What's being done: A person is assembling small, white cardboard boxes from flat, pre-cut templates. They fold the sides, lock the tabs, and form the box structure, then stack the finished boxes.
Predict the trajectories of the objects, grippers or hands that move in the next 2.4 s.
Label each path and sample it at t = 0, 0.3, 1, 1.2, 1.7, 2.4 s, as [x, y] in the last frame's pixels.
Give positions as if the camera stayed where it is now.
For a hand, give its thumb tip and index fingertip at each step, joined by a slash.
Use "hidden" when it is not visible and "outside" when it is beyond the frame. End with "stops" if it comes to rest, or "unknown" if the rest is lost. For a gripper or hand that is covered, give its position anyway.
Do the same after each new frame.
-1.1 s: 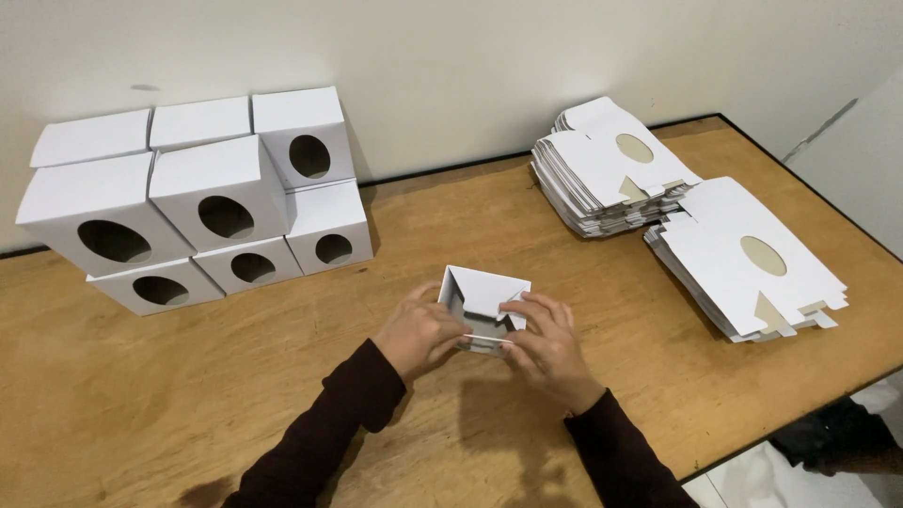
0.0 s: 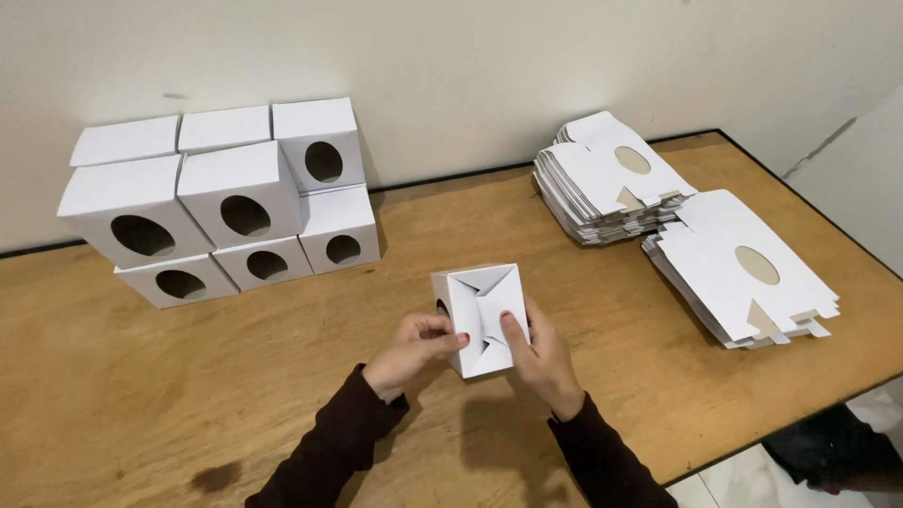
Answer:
white cardboard box with oval window: [480, 319] [478, 317] [344, 190] [336, 180] stops
flat white box template: [742, 268] [742, 268] [742, 268] [742, 268] [742, 268] [737, 297]
left hand: [477, 340]/[465, 346] [469, 370]/[462, 329] [58, 229]/[19, 231] [106, 229]/[64, 219] [465, 244]/[454, 216] [675, 318]/[681, 322]
right hand: [508, 313]/[502, 298] [509, 339]/[511, 297] [363, 217]/[368, 159] [350, 207]/[357, 171] [513, 244]/[522, 214] [682, 344]/[719, 320]

